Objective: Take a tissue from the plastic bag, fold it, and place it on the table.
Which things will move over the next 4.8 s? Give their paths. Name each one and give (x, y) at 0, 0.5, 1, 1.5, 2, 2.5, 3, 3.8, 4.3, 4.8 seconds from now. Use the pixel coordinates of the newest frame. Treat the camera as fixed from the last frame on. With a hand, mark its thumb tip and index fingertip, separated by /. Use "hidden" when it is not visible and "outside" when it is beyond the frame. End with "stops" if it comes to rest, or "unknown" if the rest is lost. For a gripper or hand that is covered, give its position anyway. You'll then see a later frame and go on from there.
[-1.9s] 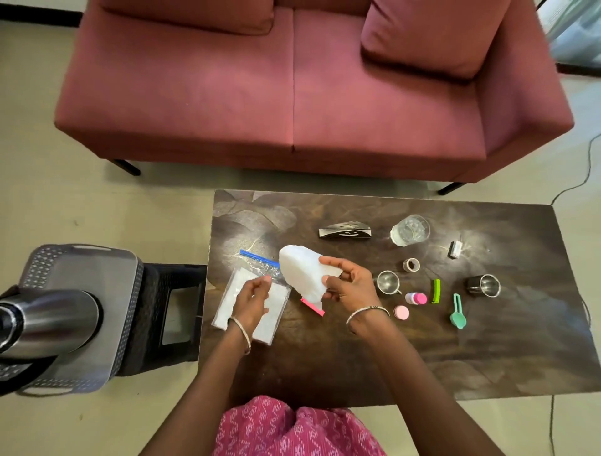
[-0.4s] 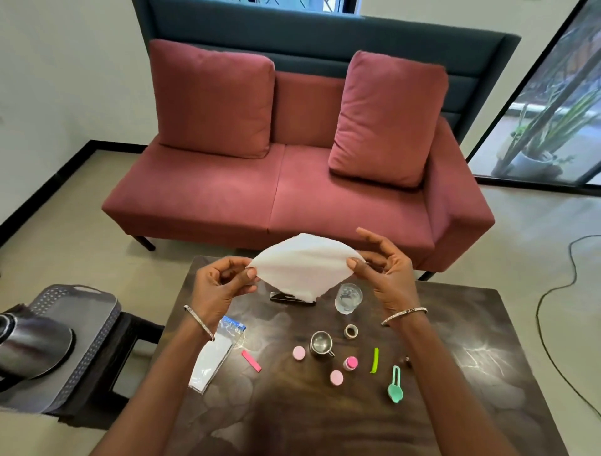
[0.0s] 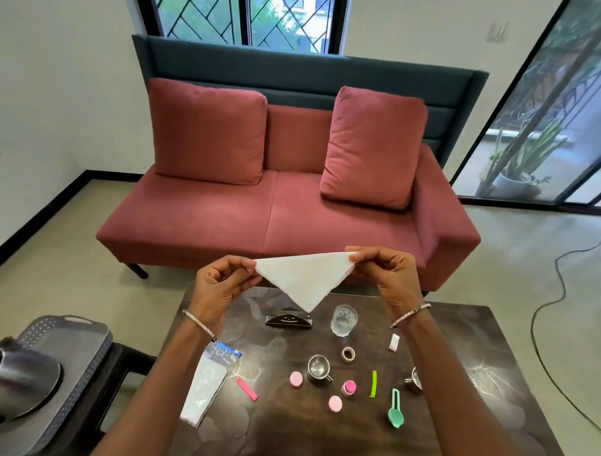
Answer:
white paper tissue: (307, 275) (299, 267) (296, 268) (292, 274) (294, 283) (295, 279) (300, 286) (299, 308) (293, 315) (290, 314)
left hand: (253, 271)/(255, 267) (245, 257)/(246, 249) (248, 247)/(250, 244) (256, 246)/(255, 238) (267, 240)/(268, 231) (269, 241)/(269, 232) (273, 250)/(273, 237) (295, 309)/(291, 309) (281, 313)/(281, 316) (279, 312)/(279, 313)
right hand: (355, 263)/(351, 261) (351, 254)/(349, 253) (344, 250)/(350, 254) (332, 259)/(326, 263) (318, 274)/(315, 284) (328, 286)/(322, 281) (335, 290)/(329, 291) (328, 306)/(327, 306) (318, 316)/(319, 314) (312, 319)/(312, 315)

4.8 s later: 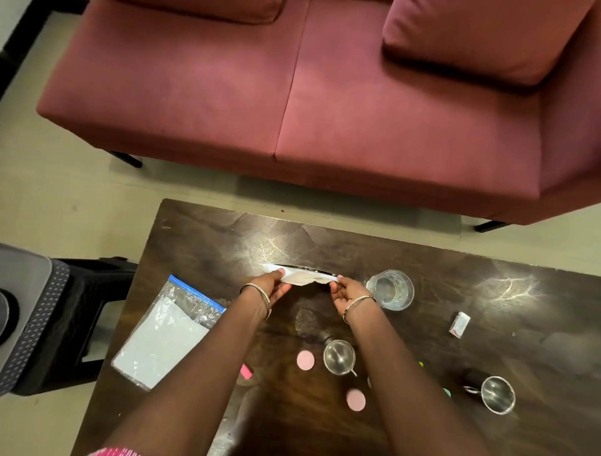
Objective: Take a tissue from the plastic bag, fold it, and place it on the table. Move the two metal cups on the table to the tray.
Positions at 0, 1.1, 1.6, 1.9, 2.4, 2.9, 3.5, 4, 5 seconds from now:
small steel cup: (339, 356) (339, 356) (339, 356) (339, 356) (339, 356) (339, 356) (344, 366) (303, 431) outside
small steel cup: (495, 393) (495, 393) (495, 393) (495, 393) (495, 393) (495, 393) (490, 388) (456, 454) outside
left hand: (286, 273)/(286, 275) (256, 293)/(259, 287) (209, 382)/(215, 376) (219, 414)/(225, 416) (302, 422)/(304, 417) (339, 373)/(344, 335) (355, 393)/(346, 348) outside/(307, 407) outside
right hand: (338, 281)/(338, 280) (336, 296)/(336, 297) (317, 375)/(314, 373) (306, 439)/(301, 443) outside (486, 439)/(487, 436) (477, 405)/(491, 377) outside/(460, 426) outside

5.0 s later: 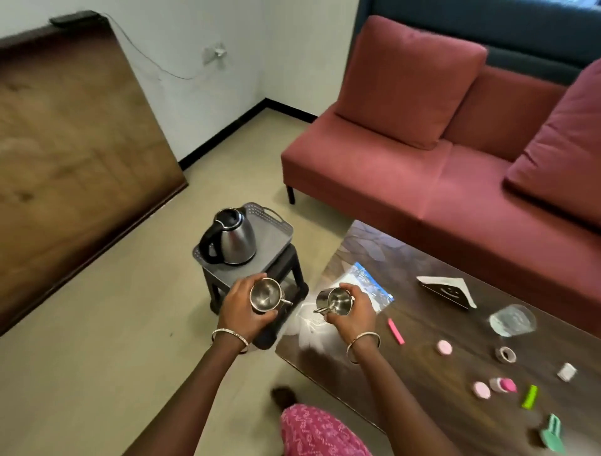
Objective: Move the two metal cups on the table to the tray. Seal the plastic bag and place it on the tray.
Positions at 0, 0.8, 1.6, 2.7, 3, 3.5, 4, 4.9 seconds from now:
small steel cup: (266, 295) (235, 184) (247, 211) stops
small steel cup: (336, 302) (276, 209) (262, 219) stops
left hand: (276, 315)/(266, 279) (234, 194)/(239, 172) (246, 206)/(258, 202) (230, 202)/(239, 199) (228, 193)/(235, 190) (265, 240)/(271, 238) (325, 271)/(332, 271) (368, 299)/(364, 286)
right hand: (324, 320)/(338, 290) (268, 219)/(277, 202) (265, 225)/(261, 211) (270, 228)/(269, 218) (269, 231)/(270, 229) (291, 260)/(291, 261) (369, 306)/(366, 306) (384, 296)/(387, 293)

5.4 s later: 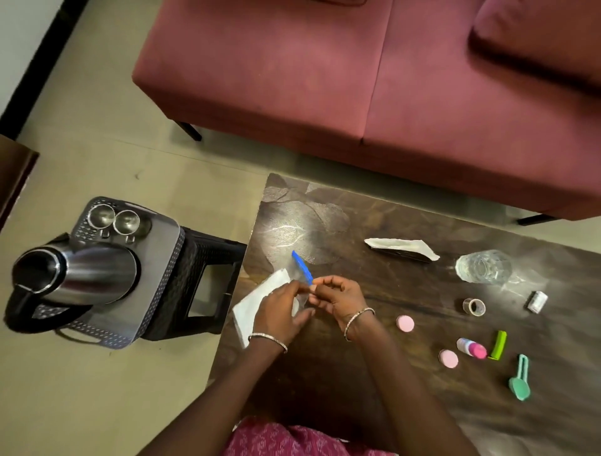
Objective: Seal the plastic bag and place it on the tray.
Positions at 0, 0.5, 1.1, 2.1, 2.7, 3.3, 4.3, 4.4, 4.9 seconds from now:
clear zip bag of tissues: (274, 299) (261, 345) outside outside outside (23, 245) (40, 214) (33, 214) (36, 222)
left hand: (313, 309)/(308, 291) (242, 345)/(244, 343) outside outside outside (22, 236)/(21, 217) (22, 212)/(26, 210) outside/(7, 235) (32, 314)/(24, 303)
right hand: (311, 292)/(314, 287) (251, 351)/(249, 330) (219, 447)/(220, 432) outside (107, 386)/(120, 381) (101, 254)/(99, 235) (106, 212)/(104, 208) (92, 219)/(102, 208) (103, 236)/(103, 222)

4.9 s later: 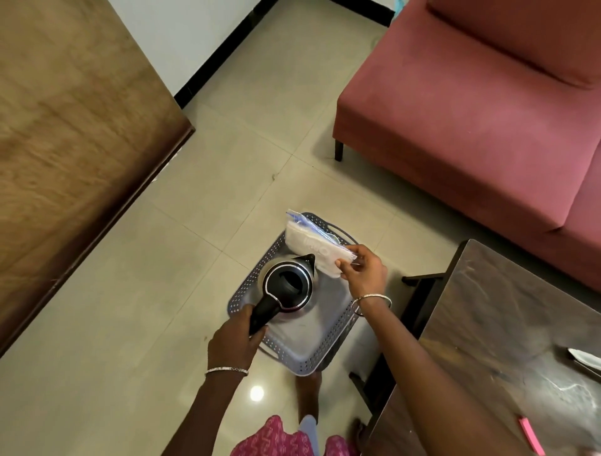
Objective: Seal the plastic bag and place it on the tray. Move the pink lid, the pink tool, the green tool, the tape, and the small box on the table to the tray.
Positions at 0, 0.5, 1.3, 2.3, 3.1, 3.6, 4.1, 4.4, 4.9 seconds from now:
steel kettle with black handle: (286, 286) (281, 296) (279, 294) stops
small jar with pale pink lid: outside outside outside outside outside outside outside (522, 433) (387, 328)
small jar with pale pink lid: outside outside outside outside outside outside outside outside (435, 364)
left hand: (265, 324)/(255, 308) (250, 329)/(240, 315) (243, 318)/(252, 285) (528, 444)/(531, 441) outside outside outside (526, 451)/(533, 420) (388, 341)/(390, 320)
right hand: (335, 264)/(341, 251) (332, 270)/(335, 257) (349, 279)/(361, 253) outside outside outside outside outside (422, 371)/(433, 352)

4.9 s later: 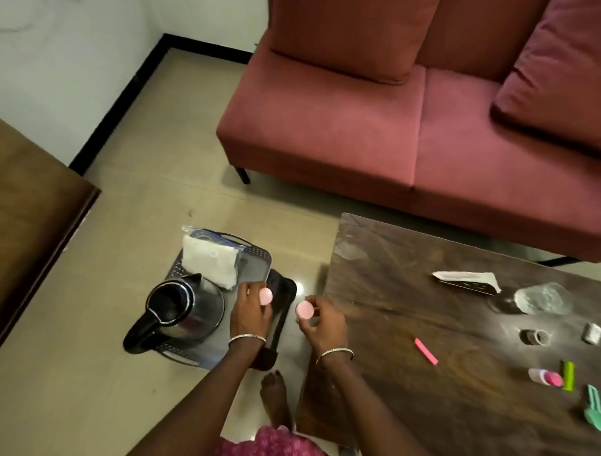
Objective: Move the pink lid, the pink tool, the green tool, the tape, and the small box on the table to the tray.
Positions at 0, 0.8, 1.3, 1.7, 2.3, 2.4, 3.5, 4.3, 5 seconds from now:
small jar with pale pink lid: (266, 296) hidden hidden (246, 259) stops
small jar with pale pink lid: (305, 310) (262, 264) stops
pink plastic clip: (426, 352) (426, 352) (426, 352) (426, 352) (426, 352) (426, 352) (426, 352) (418, 340) (470, 348)
lime green plastic clip: (568, 376) (568, 376) (568, 376) (568, 376) (568, 376) (568, 376) (568, 376) (566, 376) (562, 365)
left hand: (269, 307)/(266, 289) (247, 278)/(247, 263) (250, 261)/(250, 259) (248, 272)/(247, 262) (324, 316)/(325, 312) (352, 328)/(352, 326) (558, 393)/(550, 373) (445, 357)/(440, 352) (480, 349)/(473, 348)
right hand: (298, 320)/(305, 302) (261, 268)/(264, 259) (258, 270)/(260, 264) (260, 275)/(261, 260) (349, 322)/(342, 316) (375, 339)/(368, 333) outside (565, 383)/(568, 382) (555, 368)/(566, 369)

